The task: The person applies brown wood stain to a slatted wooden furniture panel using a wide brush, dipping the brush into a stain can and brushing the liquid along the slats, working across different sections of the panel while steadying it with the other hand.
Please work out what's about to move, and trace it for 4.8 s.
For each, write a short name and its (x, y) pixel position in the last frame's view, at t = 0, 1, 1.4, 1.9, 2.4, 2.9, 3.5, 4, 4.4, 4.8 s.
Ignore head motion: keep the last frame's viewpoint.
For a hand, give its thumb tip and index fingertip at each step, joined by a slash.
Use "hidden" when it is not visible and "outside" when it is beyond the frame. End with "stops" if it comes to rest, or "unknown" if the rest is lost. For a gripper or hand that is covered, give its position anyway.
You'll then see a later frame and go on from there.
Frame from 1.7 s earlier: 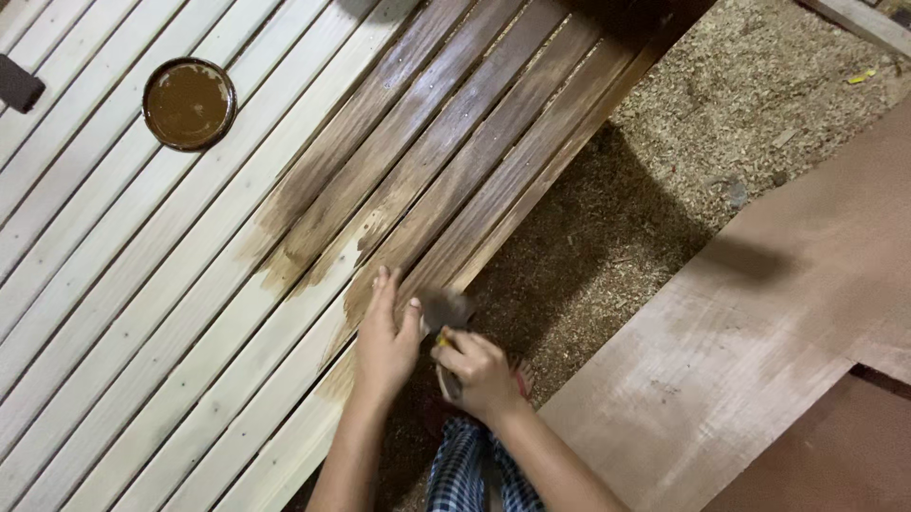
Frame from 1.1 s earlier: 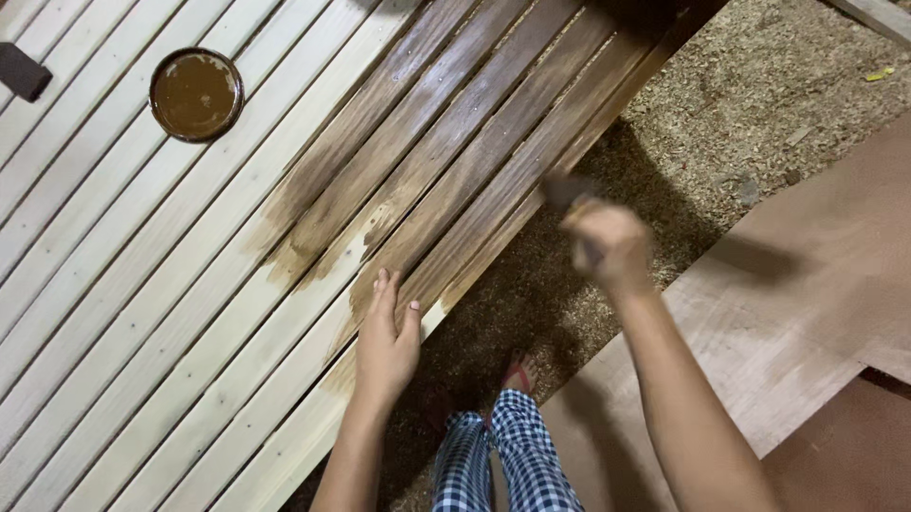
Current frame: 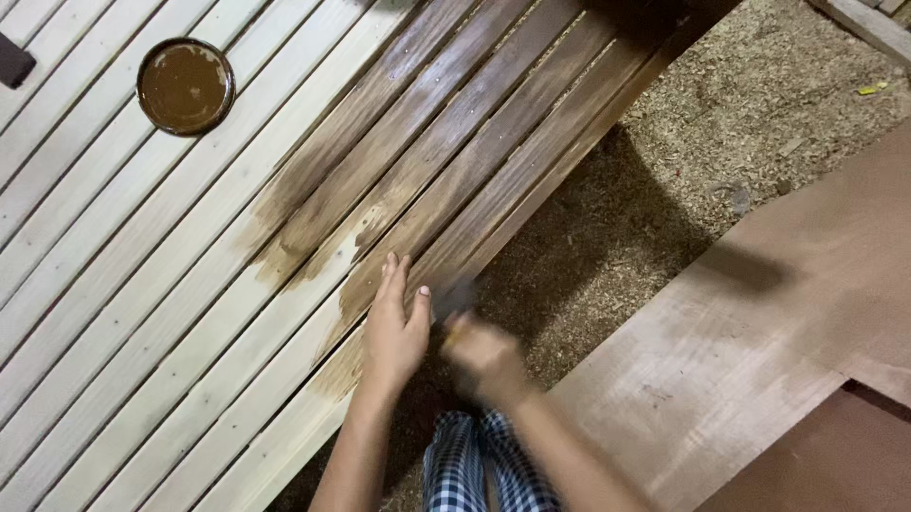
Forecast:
wide paint brush with yellow and black handle: (455, 324) (528, 233) (539, 208) (695, 67) (648, 82) (547, 195) (418, 342) (296, 447) (229, 399) (250, 358)
left hand: (423, 290)/(406, 257) (466, 253)/(449, 220) (510, 209)/(495, 174) (530, 146)/(519, 113) (546, 161)/(533, 129) (481, 216)/(462, 176) (328, 353)/(312, 306) (239, 405)/(228, 349) (145, 403)/(122, 341) (159, 364)/(130, 300)
right hand: (460, 340)/(450, 345) (522, 253)/(513, 250) (544, 208)/(546, 204) (687, 67)/(681, 66) (639, 97)/(630, 92) (540, 211)/(539, 199) (403, 361)/(405, 352) (292, 454)/(296, 442) (223, 404)/(244, 395) (257, 368)/(285, 348)

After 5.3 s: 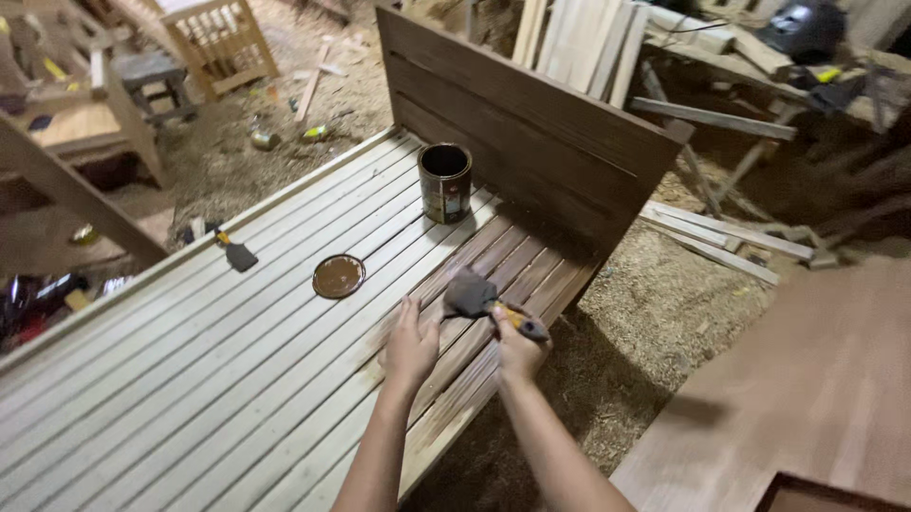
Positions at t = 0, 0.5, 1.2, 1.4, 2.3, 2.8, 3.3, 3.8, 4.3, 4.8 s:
wide paint brush with yellow and black handle: (492, 304) (520, 259) (524, 173) (505, 155) (463, 152) (459, 149) (453, 150) (415, 181) (343, 268) (268, 338)
open can of brown wood stain: (446, 182) (446, 182) (446, 182) (446, 182) (441, 173) (439, 163) (433, 166) (395, 211) (312, 308) (253, 387)
left hand: (433, 322)/(416, 300) (463, 290)/(441, 272) (441, 239)/(424, 230) (435, 228)/(418, 220) (443, 199)/(442, 209) (440, 193)/(440, 207) (425, 192)/(427, 208) (380, 234)/(384, 249) (292, 329)/(297, 344) (218, 412)/(229, 421)
right hand: (501, 310)/(509, 308) (528, 260)/(537, 257) (535, 169)/(540, 169) (515, 151)/(517, 150) (471, 148)/(471, 148) (468, 145)/(468, 144) (462, 145)/(462, 143) (424, 176)/(425, 174) (353, 261)/(355, 256) (272, 331)/(274, 327)

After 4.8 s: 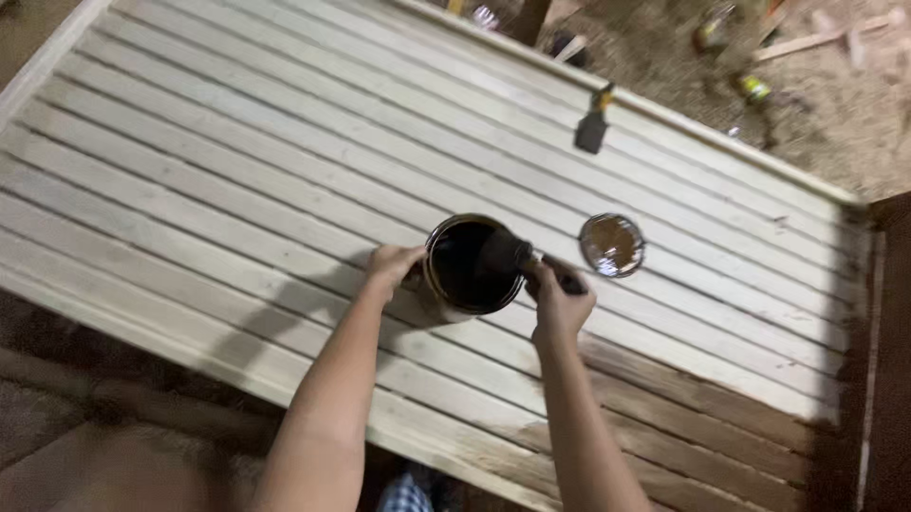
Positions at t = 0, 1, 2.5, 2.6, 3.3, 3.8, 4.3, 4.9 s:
wide paint brush with yellow and black handle: (528, 263) (411, 232) (509, 349) (515, 354) (438, 301) (579, 368) (349, 280) (615, 383)
open can of brown wood stain: (468, 269) (378, 209) (361, 207) (358, 207) (370, 165) stops
left hand: (431, 244)/(425, 254) (378, 184)/(375, 190) (366, 279)/(350, 252) (364, 279)/(349, 244) (357, 232)/(336, 199) (352, 261)/(328, 221) (313, 265)/(300, 233) (448, 328)/(437, 300)
right hand: (539, 265)/(543, 262) (399, 232)/(410, 227) (520, 363)/(530, 361) (524, 366)/(533, 363) (452, 303)/(453, 301) (573, 362)/(574, 365) (350, 296)/(353, 287) (623, 384)/(643, 395)

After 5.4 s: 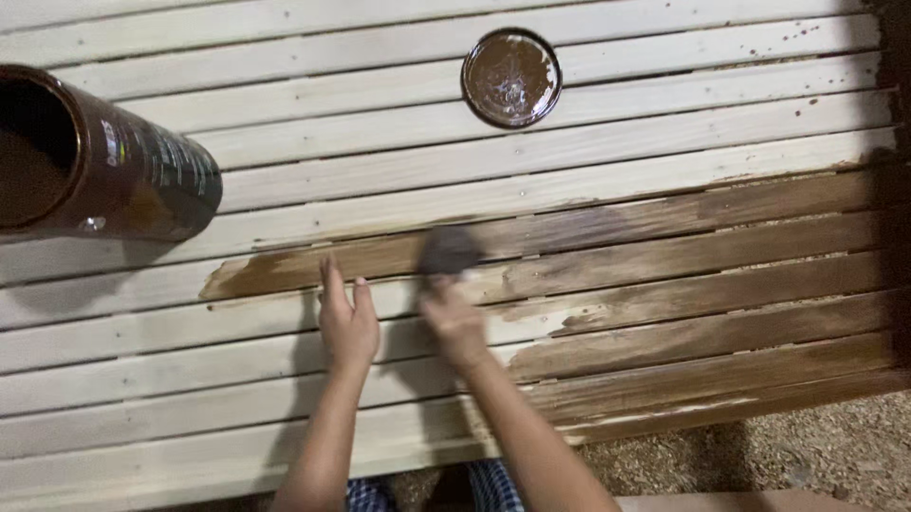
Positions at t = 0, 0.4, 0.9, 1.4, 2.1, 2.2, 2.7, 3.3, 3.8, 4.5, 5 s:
wide paint brush with yellow and black handle: (447, 274) (640, 251) (423, 298) (630, 253) (542, 267) (629, 259) (323, 320) (120, 127) (157, 97) (263, 106) (428, 298)
left hand: (362, 278)/(331, 252) (387, 276)/(359, 251) (381, 273)/(351, 244) (391, 286)/(363, 259) (324, 307)/(290, 285) (332, 307)/(298, 284) (259, 313)/(228, 292) (148, 295)/(117, 275) (139, 307)/(114, 283) (156, 297)/(133, 274) (202, 346)/(176, 323)
right hand: (442, 302)/(439, 293) (623, 264)/(619, 261) (446, 334)/(432, 313) (618, 261)/(617, 253) (561, 264)/(566, 258) (639, 263)/(648, 258) (330, 316)/(334, 313) (129, 131)/(143, 124) (156, 118)/(154, 97) (282, 99)/(298, 95) (455, 295)/(461, 288)

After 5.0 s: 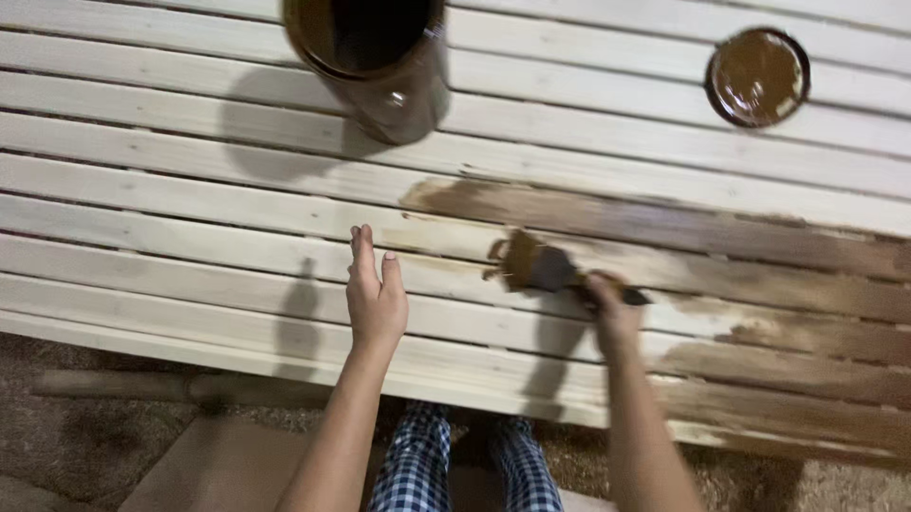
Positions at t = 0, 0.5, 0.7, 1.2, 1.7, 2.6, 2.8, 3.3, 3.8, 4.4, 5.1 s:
wide paint brush with yellow and black handle: (567, 274) (697, 319) (489, 294) (792, 368) (448, 328) (574, 383) (385, 354) (646, 390) (685, 364) (535, 363) (480, 335)
left hand: (391, 255)/(367, 226) (471, 296)/(445, 269) (449, 298)/(421, 271) (471, 293)/(448, 262) (360, 287)/(346, 255) (341, 291)/(331, 261) (331, 289)/(319, 260) (399, 322)/(383, 295) (456, 336)/(436, 310) (402, 339)/(382, 319) (409, 341)/(388, 314)
right hand: (601, 279)/(601, 274) (716, 322)/(722, 307) (516, 300)/(516, 291) (807, 368)/(833, 376) (468, 332)/(457, 325) (573, 382)/(582, 377) (396, 353)/(405, 343) (652, 392)/(656, 381) (689, 375)/(684, 362) (547, 361)/(554, 349) (501, 325)/(502, 313)

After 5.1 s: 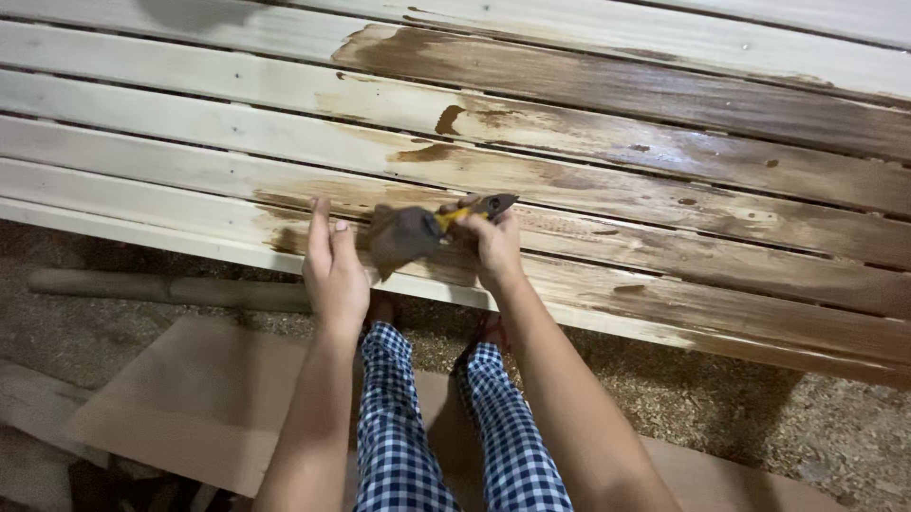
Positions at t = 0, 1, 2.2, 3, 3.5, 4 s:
wide paint brush with yellow and black handle: (437, 225) (591, 287) (767, 291) (473, 227) (455, 204) (575, 265)
left hand: (340, 216)/(322, 190) (428, 236)/(415, 209) (477, 249)/(468, 219) (346, 240)/(338, 218) (330, 241)/(320, 219) (327, 238)/(318, 217)
right hand: (459, 213)/(464, 202) (600, 273)/(633, 273) (773, 303)/(766, 288) (478, 255)/(477, 229) (466, 200)/(478, 193) (582, 268)/(627, 269)

